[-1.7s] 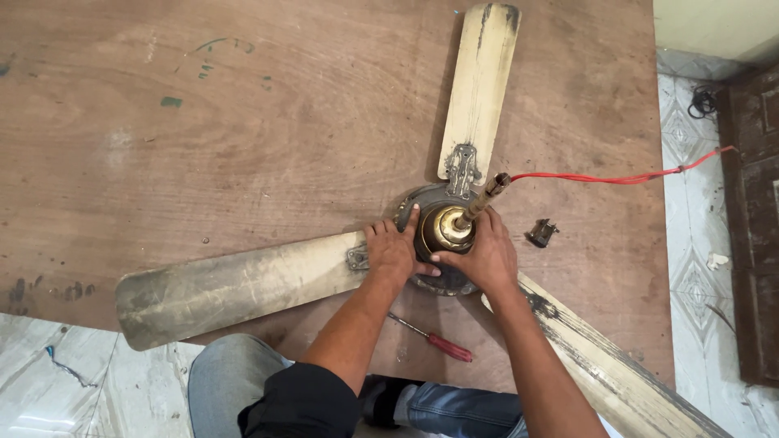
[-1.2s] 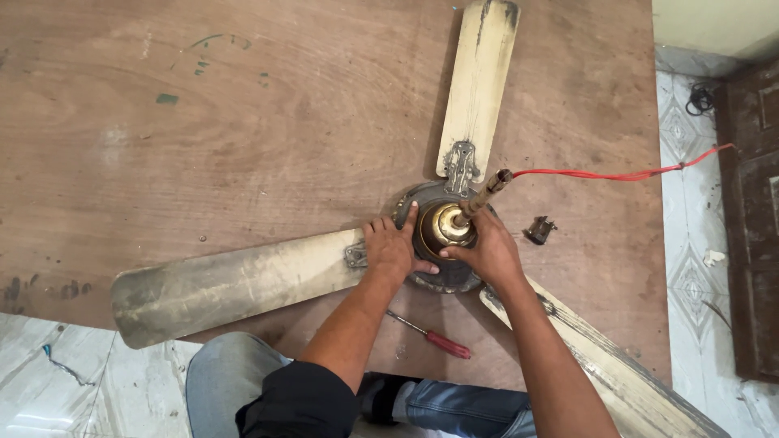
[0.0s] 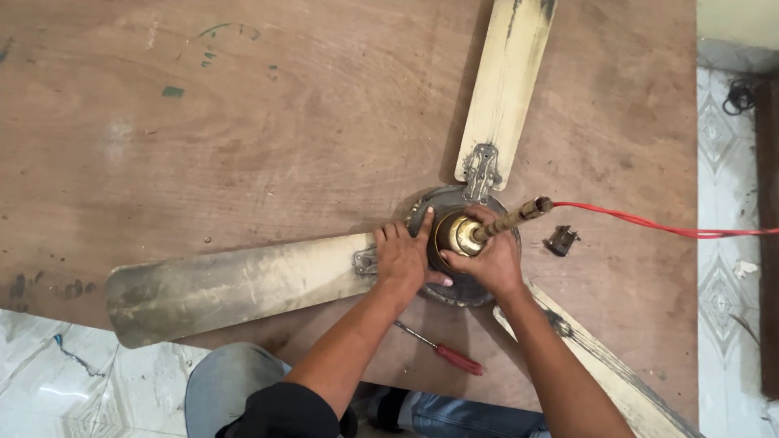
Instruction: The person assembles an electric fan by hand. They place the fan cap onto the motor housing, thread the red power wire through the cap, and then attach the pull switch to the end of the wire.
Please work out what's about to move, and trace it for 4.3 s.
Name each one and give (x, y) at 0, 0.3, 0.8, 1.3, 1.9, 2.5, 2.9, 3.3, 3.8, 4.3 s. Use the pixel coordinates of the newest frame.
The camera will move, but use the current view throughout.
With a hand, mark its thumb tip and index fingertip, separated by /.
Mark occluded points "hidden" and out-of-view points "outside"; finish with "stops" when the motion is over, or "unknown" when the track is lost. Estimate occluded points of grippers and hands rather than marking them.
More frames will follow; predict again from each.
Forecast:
right hand: (445, 256)/(470, 212) (441, 251)/(476, 212) (456, 269)/(492, 192) (446, 256)/(469, 207) (439, 253)/(479, 208) (448, 257)/(469, 207) (444, 246)/(479, 207) (457, 266)/(478, 186) (446, 241)/(460, 208) (443, 247)/(464, 206)

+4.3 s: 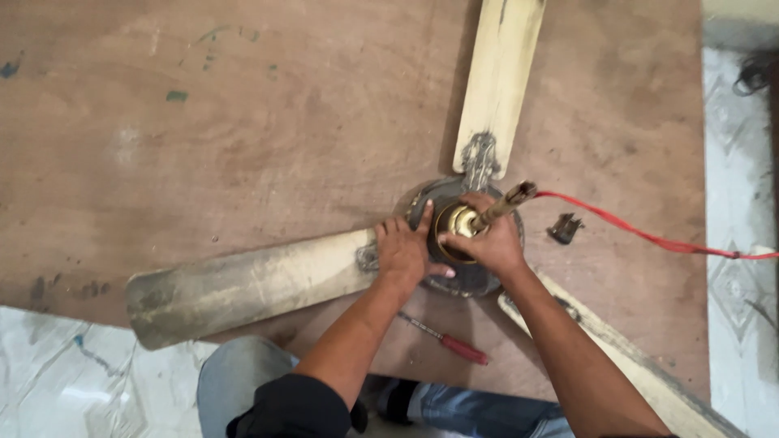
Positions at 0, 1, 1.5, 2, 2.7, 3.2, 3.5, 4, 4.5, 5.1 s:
gold and dark brown fan cap: (461, 227) (461, 228) (460, 225) (473, 243) stops
small dark pull switch: (565, 227) (565, 227) (565, 227) (565, 227) (557, 233) (561, 248) (575, 251) (426, 368) (435, 372) (434, 369)
left hand: (453, 276)/(430, 198) (453, 276)/(428, 199) (453, 276)/(428, 199) (456, 288)/(434, 207) (478, 267)/(471, 201) (472, 287)/(458, 195) (455, 319)/(427, 271) (422, 385)/(429, 366) (425, 386)/(425, 367) (426, 384)/(424, 371)
right hand: (442, 240)/(462, 199) (444, 236)/(465, 199) (446, 232)/(468, 197) (488, 261)/(532, 220) (549, 256)/(564, 238) (565, 272)/(567, 257) (577, 272)/(577, 263) (433, 437)/(435, 416) (448, 385)/(442, 376) (450, 383)/(446, 372)

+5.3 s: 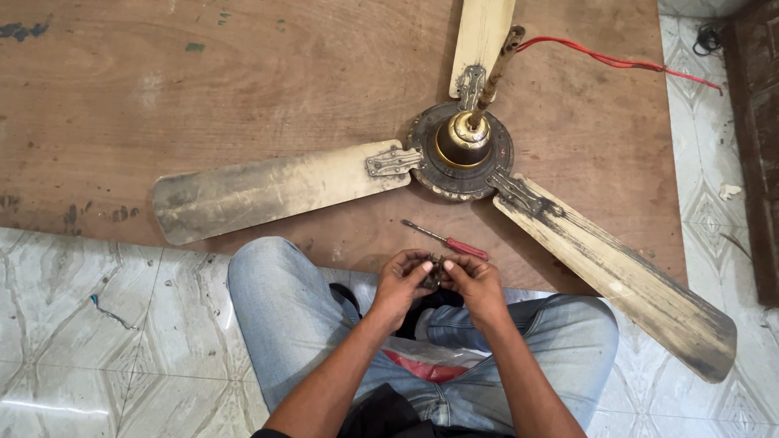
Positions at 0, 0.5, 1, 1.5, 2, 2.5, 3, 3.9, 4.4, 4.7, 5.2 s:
small dark pull switch: (435, 271) (432, 240) (432, 255) (433, 259) stops
left hand: (428, 264)/(429, 257) (421, 228)/(425, 223) (427, 243)/(431, 239) stops
right hand: (449, 264)/(445, 261) (450, 236)/(446, 232) (448, 251)/(447, 244) stops

